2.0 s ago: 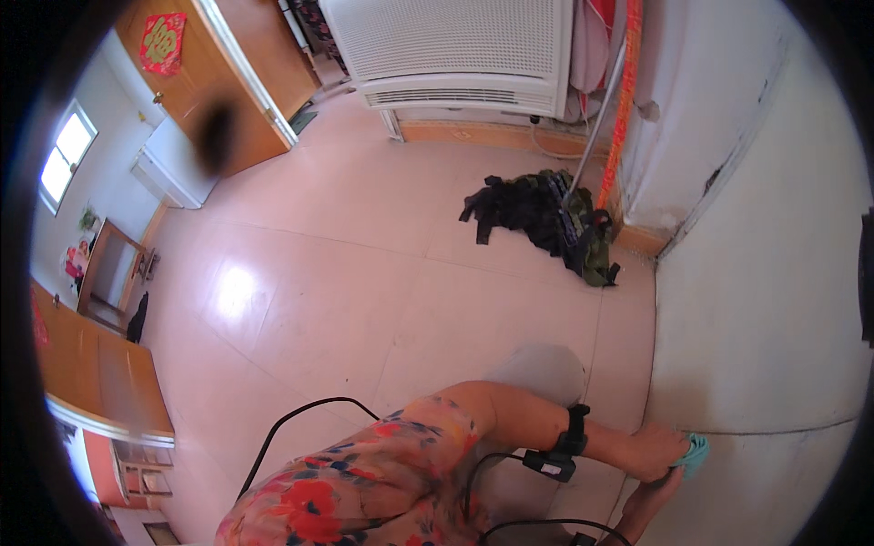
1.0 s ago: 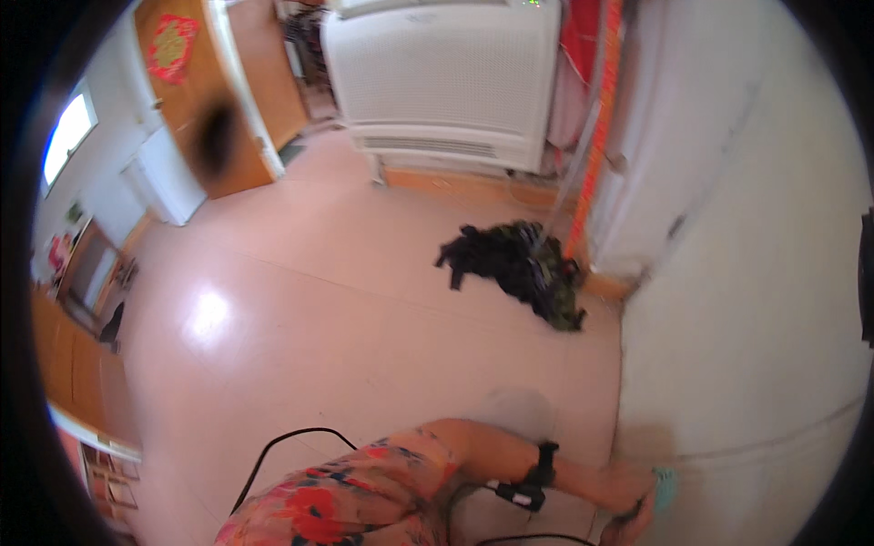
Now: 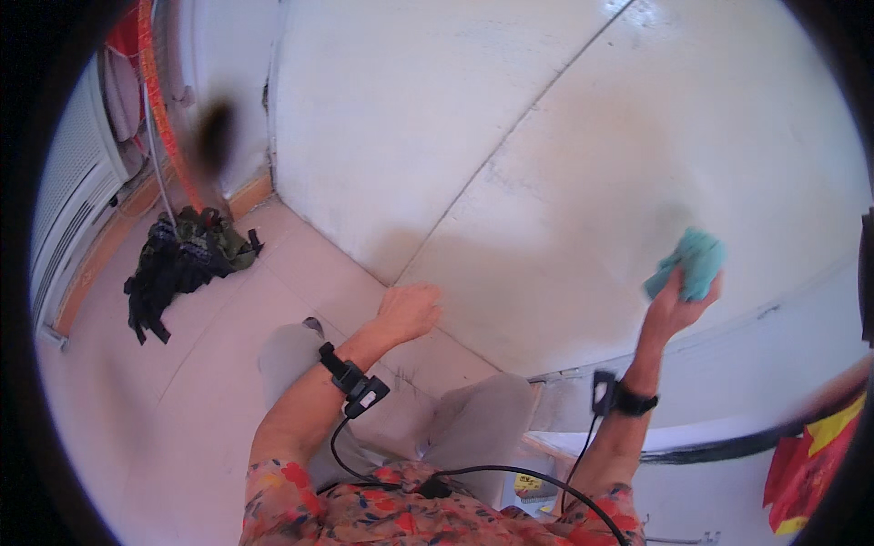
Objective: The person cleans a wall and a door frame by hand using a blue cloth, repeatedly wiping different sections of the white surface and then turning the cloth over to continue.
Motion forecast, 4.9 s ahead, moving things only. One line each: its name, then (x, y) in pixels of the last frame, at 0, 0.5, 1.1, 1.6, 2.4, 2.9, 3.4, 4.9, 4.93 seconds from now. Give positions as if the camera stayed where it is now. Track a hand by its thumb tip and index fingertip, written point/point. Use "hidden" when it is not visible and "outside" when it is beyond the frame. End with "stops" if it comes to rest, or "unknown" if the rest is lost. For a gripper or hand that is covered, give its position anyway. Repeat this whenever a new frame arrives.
light blue-green cloth: (691, 262) (642, 165) (831, 297) (782, 347) (813, 316) (660, 368) (738, 353) (738, 350) (732, 350)
left hand: (437, 308)/(429, 303) (436, 311)/(428, 305) (416, 317)/(411, 308) (420, 329)/(414, 318) (412, 335)/(406, 325) (403, 341)/(398, 329) (401, 341)/(396, 327) (403, 352)/(400, 338) (402, 351)/(399, 338)
right hand: (683, 262)/(702, 253) (641, 191)/(636, 159) (829, 308)/(837, 289) (774, 357)/(777, 350) (805, 330)/(811, 307) (650, 382)/(651, 378) (739, 366)/(739, 356) (727, 368)/(732, 352) (720, 367)/(725, 351)

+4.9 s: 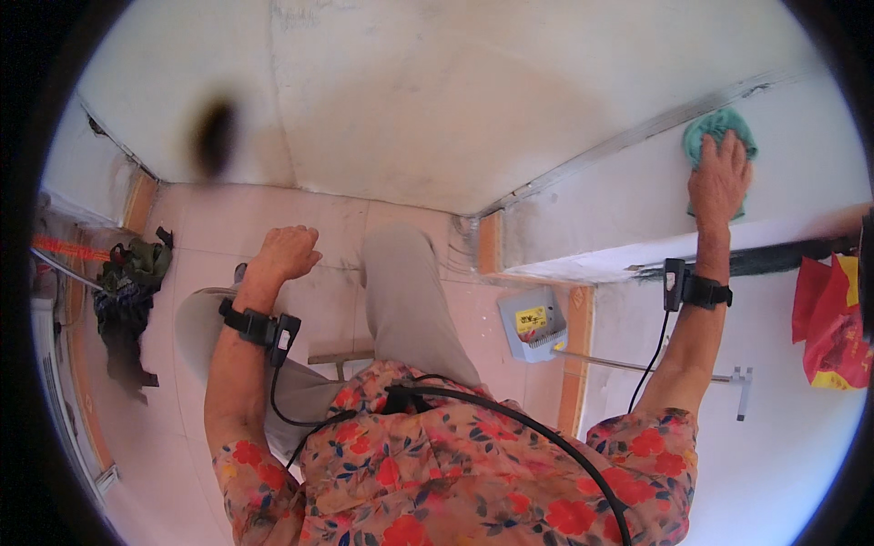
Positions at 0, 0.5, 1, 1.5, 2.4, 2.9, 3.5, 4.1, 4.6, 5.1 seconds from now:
light blue-green cloth: (718, 139) (577, 188) (522, 235) (568, 226) (819, 206) (774, 245) (754, 250) (830, 223) (679, 264) (762, 246)
left hand: (316, 256)/(307, 243) (313, 266)/(306, 253) (315, 262)/(307, 253) (316, 251)/(308, 241) (308, 257)/(299, 246) (301, 264)/(292, 252) (304, 271)/(295, 258) stops
right hand: (708, 160)/(710, 141) (571, 206)/(571, 200) (540, 243)/(542, 229) (594, 226)/(579, 200) (804, 204)/(818, 212) (763, 244)/(779, 249) (744, 232)/(751, 244) (829, 209)/(842, 217) (687, 253)/(704, 255) (762, 238)/(774, 250)

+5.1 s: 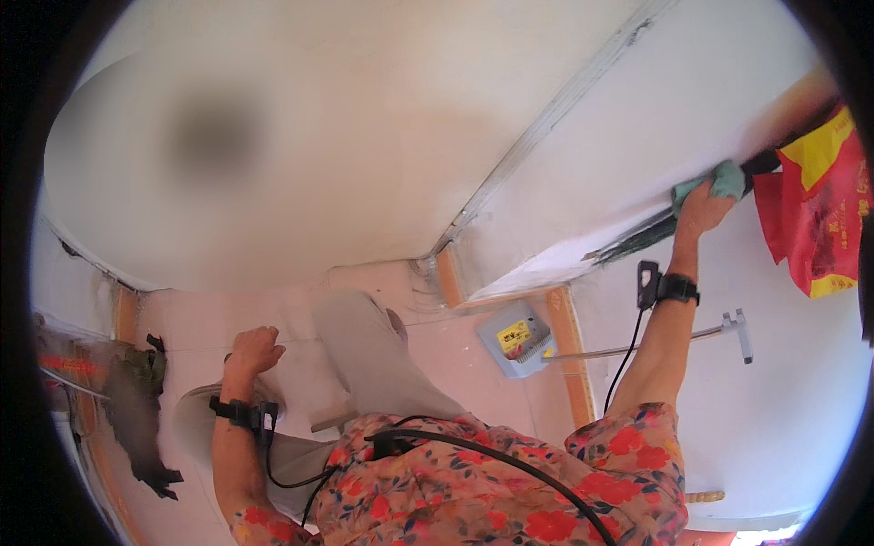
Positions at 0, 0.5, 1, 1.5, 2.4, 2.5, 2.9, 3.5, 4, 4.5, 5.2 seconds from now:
light blue-green cloth: (712, 184) (579, 267) (656, 215) (548, 283) (600, 258) (611, 247) (525, 290) (655, 218) (521, 297) (478, 244) (394, 212)
left hand: (282, 349)/(273, 340) (282, 356)/(273, 347) (279, 359)/(270, 351) (283, 355)/(275, 346) (279, 360)/(270, 352) (279, 360)/(270, 352) (280, 361)/(271, 353) (281, 355)/(272, 346) (280, 354)/(271, 346) (279, 344)/(270, 337) (280, 312)/(273, 301)
right hand: (709, 176)/(726, 183) (588, 253)/(603, 253) (650, 208)/(668, 202) (560, 271)/(574, 264) (590, 258)/(604, 247) (605, 244)/(619, 237) (534, 280)/(539, 277) (649, 214)/(659, 202) (521, 295)/(532, 285) (477, 247)/(482, 224) (404, 216)/(388, 178)

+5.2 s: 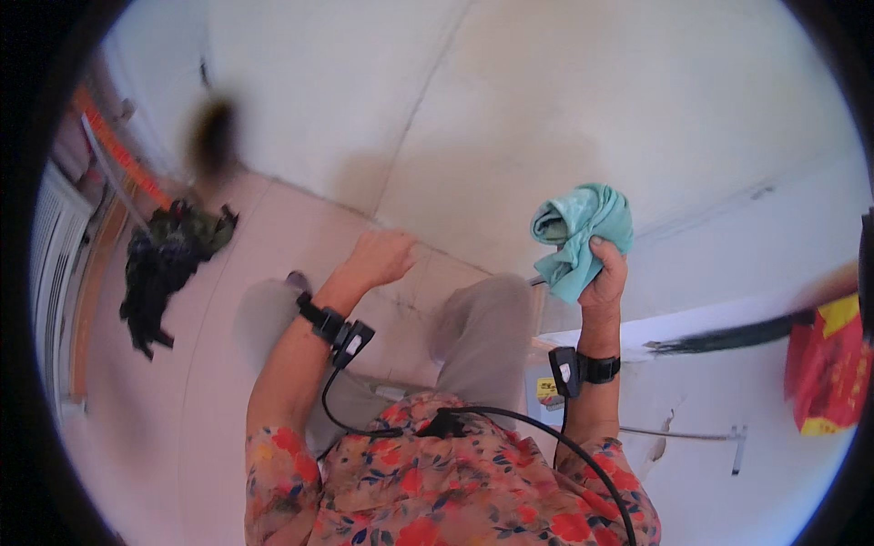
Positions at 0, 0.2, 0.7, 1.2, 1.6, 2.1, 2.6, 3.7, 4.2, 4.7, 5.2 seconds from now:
light blue-green cloth: (582, 235) (506, 212) (434, 220) (400, 220) (408, 255) (406, 225) (402, 232) (409, 241) (406, 236) (395, 225) (383, 237)
left hand: (412, 258)/(407, 246) (410, 223)/(413, 217) (412, 205)/(411, 208) (404, 216)/(394, 213) (401, 226)/(391, 209) (406, 218)/(399, 210) (399, 221)/(392, 216) (412, 231)/(408, 230) (399, 227)/(390, 226) (375, 204)/(376, 209) (367, 201)/(371, 206)
right hand: (592, 242)/(586, 210) (522, 216)/(511, 190) (447, 218)/(433, 201) (461, 192)/(451, 188) (417, 229)/(412, 227) (431, 210)/(423, 211) (419, 226)/(403, 223) (434, 210)/(425, 205) (428, 215)/(422, 207) (410, 238)/(414, 232) (402, 256)/(404, 251)

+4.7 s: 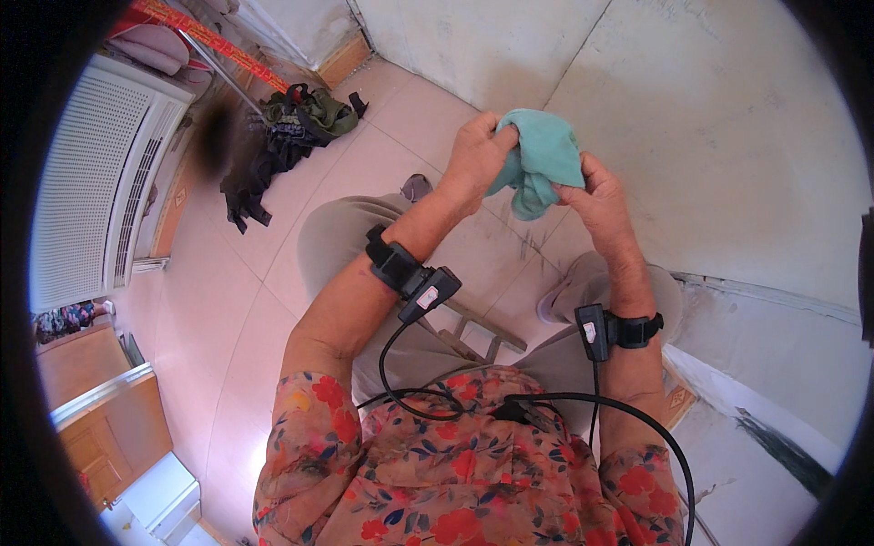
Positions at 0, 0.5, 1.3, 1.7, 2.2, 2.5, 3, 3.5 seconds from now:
light blue-green cloth: (539, 160) (520, 170) (525, 172) (530, 177) (533, 183) (536, 185) (537, 185) (531, 209)
left hand: (518, 127)/(519, 132) (508, 120)/(513, 127) (523, 129)/(536, 141) (524, 140)/(533, 153) (531, 148)/(538, 160) (533, 155)/(537, 168) (533, 157)/(541, 166) (518, 207)/(512, 201)
right hand: (555, 183)/(561, 176) (538, 202)/(542, 195) (550, 197)/(550, 187) (557, 199)/(557, 184) (558, 203)/(561, 181) (562, 200)/(566, 179) (562, 201)/(568, 181) (548, 236)/(555, 225)

